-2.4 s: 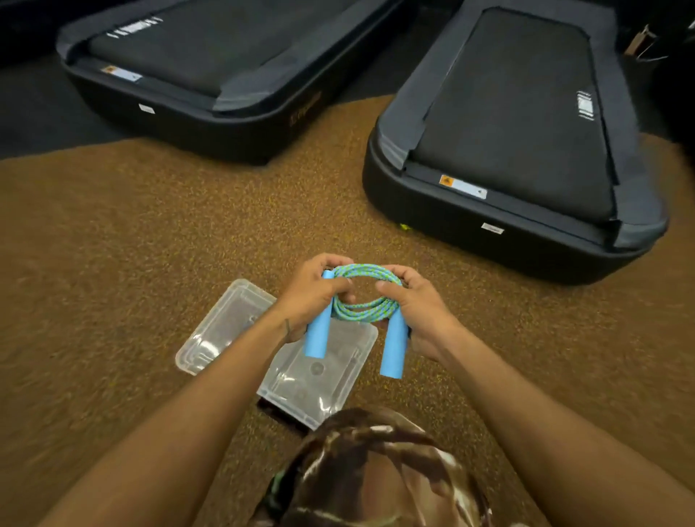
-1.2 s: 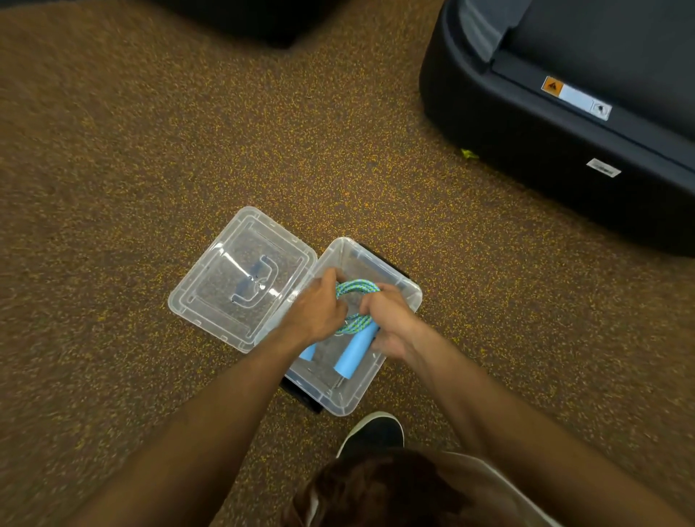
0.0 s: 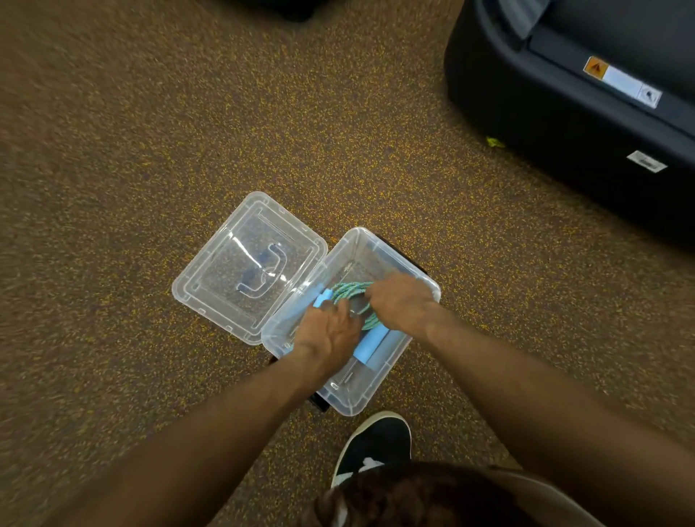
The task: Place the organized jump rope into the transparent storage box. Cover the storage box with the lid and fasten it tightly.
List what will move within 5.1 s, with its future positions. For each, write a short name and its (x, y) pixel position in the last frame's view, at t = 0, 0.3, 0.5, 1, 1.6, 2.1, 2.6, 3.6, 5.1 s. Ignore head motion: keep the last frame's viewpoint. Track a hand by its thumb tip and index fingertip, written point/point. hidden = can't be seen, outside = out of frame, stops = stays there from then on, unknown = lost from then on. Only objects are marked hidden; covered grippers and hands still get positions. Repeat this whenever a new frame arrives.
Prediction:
green jump rope with blue handles: (352, 315) (352, 312) (350, 312) (366, 316) stops
transparent plastic lid with handle: (251, 267) (251, 267) (251, 267) (251, 267) (251, 267) (256, 271) (257, 258) (332, 285) (361, 323)
left hand: (354, 321)/(362, 303) (331, 317)/(338, 296) (334, 317)/(339, 299) (311, 283)/(319, 278) (226, 220)/(230, 214) (227, 227)/(222, 218) (231, 200)/(242, 220) (372, 273)/(358, 264) (376, 289)/(342, 235)
right hand: (377, 294)/(374, 295) (384, 303)/(382, 301) (379, 299)/(368, 294) (374, 275)/(358, 270) (299, 210)/(291, 204) (295, 225)/(293, 208) (304, 205)/(306, 214) (392, 228)/(366, 215) (404, 268)/(404, 251)

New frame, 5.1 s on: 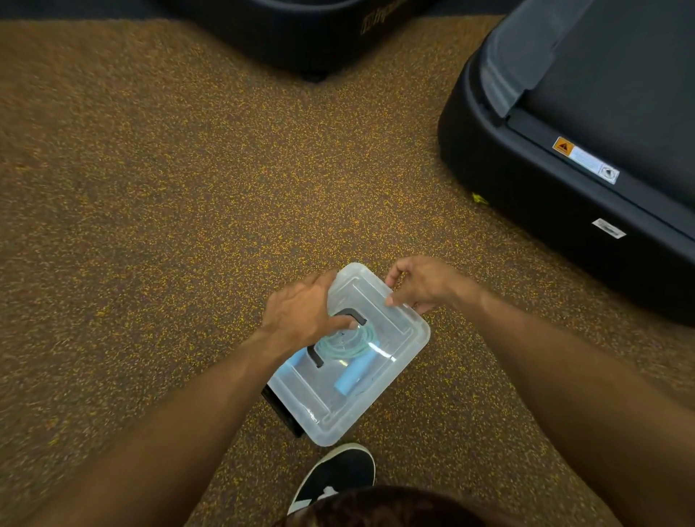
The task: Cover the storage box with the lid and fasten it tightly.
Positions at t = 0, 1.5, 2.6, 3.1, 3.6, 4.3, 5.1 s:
left hand: (359, 321)/(333, 270) (381, 378)/(383, 315) (387, 385)/(388, 311) (387, 385)/(388, 311) (344, 337)/(354, 313) (244, 339)/(248, 328) (263, 407)/(253, 355)
right hand: (387, 305)/(388, 289) (403, 290)/(399, 299) (404, 302)/(398, 286) (409, 312)/(394, 296) (394, 365)/(377, 338) (319, 414)/(293, 383) (337, 420)/(298, 387)

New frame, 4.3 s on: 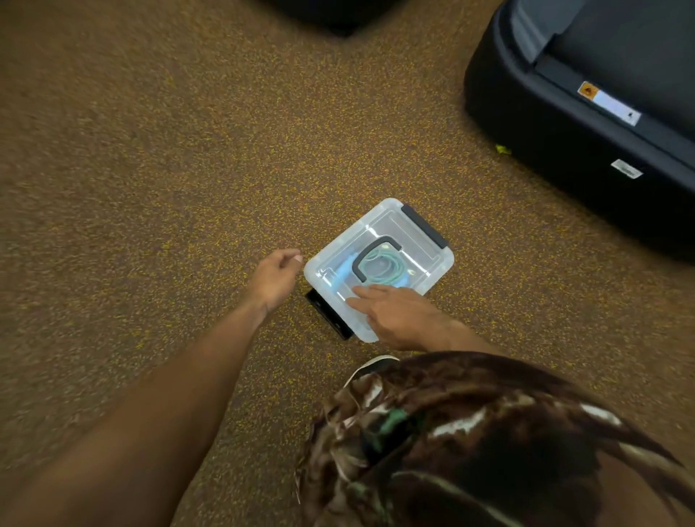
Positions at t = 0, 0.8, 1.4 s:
left hand: (300, 256)/(300, 251) (319, 310)/(310, 268) (329, 308)/(353, 283)
right hand: (368, 313)/(344, 291) (382, 319)/(348, 295) (385, 320)/(348, 297)

